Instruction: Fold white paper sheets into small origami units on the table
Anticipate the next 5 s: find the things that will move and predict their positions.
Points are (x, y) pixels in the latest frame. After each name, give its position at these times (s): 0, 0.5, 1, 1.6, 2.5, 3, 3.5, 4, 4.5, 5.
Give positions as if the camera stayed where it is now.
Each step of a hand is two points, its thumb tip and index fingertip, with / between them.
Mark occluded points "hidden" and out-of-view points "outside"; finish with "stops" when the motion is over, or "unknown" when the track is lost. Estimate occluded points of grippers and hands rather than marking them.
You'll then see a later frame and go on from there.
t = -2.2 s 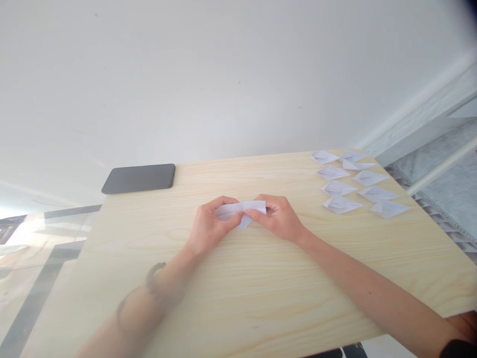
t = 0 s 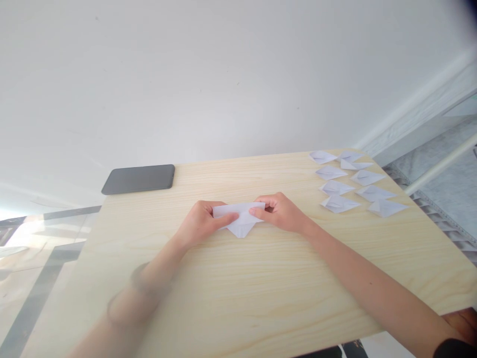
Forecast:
white folded paper sheet: (241, 217) (244, 221) (243, 218) (240, 221) (245, 221) (243, 220) (239, 216) (239, 210) (239, 202) (239, 197)
left hand: (236, 216)/(232, 222) (228, 226)/(235, 233) (239, 221)/(229, 229) (230, 222)/(232, 228) (240, 217)/(238, 217) (239, 218)/(233, 224) (232, 213)/(232, 219) (231, 208)/(232, 214) (220, 208)/(230, 205) (218, 209)/(230, 201)
right hand: (254, 211)/(260, 218) (259, 215)/(260, 221) (251, 217)/(255, 219) (262, 218)/(252, 221) (252, 218)/(247, 216) (250, 218)/(246, 215) (260, 216)/(245, 202) (261, 208)/(255, 212) (263, 203)/(251, 205) (258, 204)/(253, 204)

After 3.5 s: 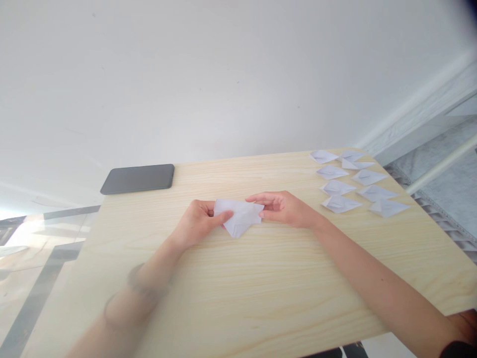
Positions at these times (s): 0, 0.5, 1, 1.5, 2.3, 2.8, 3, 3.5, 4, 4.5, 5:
white folded paper sheet: (238, 216) (239, 210) (239, 202) (239, 197) stops
left hand: (232, 214)/(232, 219) (230, 208)/(232, 214) (220, 209)/(230, 205) (218, 209)/(229, 201) (227, 204)/(230, 202) (226, 203)/(227, 201) (225, 203)/(228, 198) (226, 204)/(234, 196) stops
right hand: (260, 216)/(245, 202) (261, 208)/(255, 212) (264, 203)/(251, 205) (258, 204)/(253, 204) (261, 198)/(248, 195) (260, 196)/(249, 190) (261, 195)/(250, 188) (261, 201)/(247, 200) (252, 211)/(237, 211) (264, 206)/(250, 207) (268, 202)/(257, 203)

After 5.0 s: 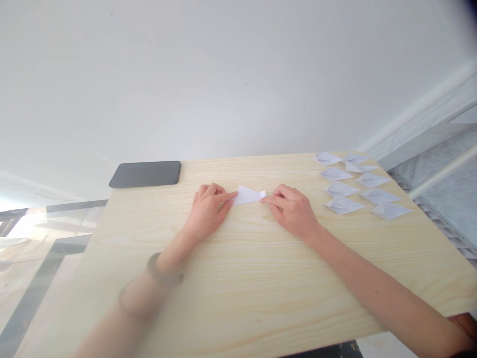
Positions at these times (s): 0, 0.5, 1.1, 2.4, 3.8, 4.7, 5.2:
white folded paper sheet: (245, 196) (245, 195) (245, 196) (246, 203) (248, 205) (248, 202) (243, 200)
left hand: (231, 202)/(238, 194) (231, 203)/(238, 195) (239, 207)/(238, 201) (232, 207)/(235, 210) (235, 209)/(239, 210) (241, 215)/(245, 203) (234, 203)/(234, 200)
right hand: (273, 201)/(262, 202) (271, 201)/(261, 199) (261, 205)/(255, 198) (262, 204)/(257, 206) (260, 211)/(263, 210) (260, 204)/(258, 202) (258, 206)/(256, 202)

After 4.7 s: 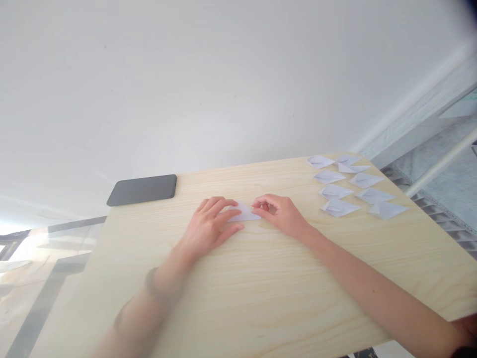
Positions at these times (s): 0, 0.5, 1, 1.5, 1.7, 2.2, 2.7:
white folded paper sheet: (244, 212) (239, 210) (238, 206) (235, 209) (234, 209) (237, 213) (239, 214)
left hand: (238, 225)/(241, 213) (230, 214)/(230, 211) (230, 213)/(229, 211) (235, 215)/(235, 210) (235, 213)/(234, 207) (239, 218)/(242, 212) (240, 221)/(244, 217)

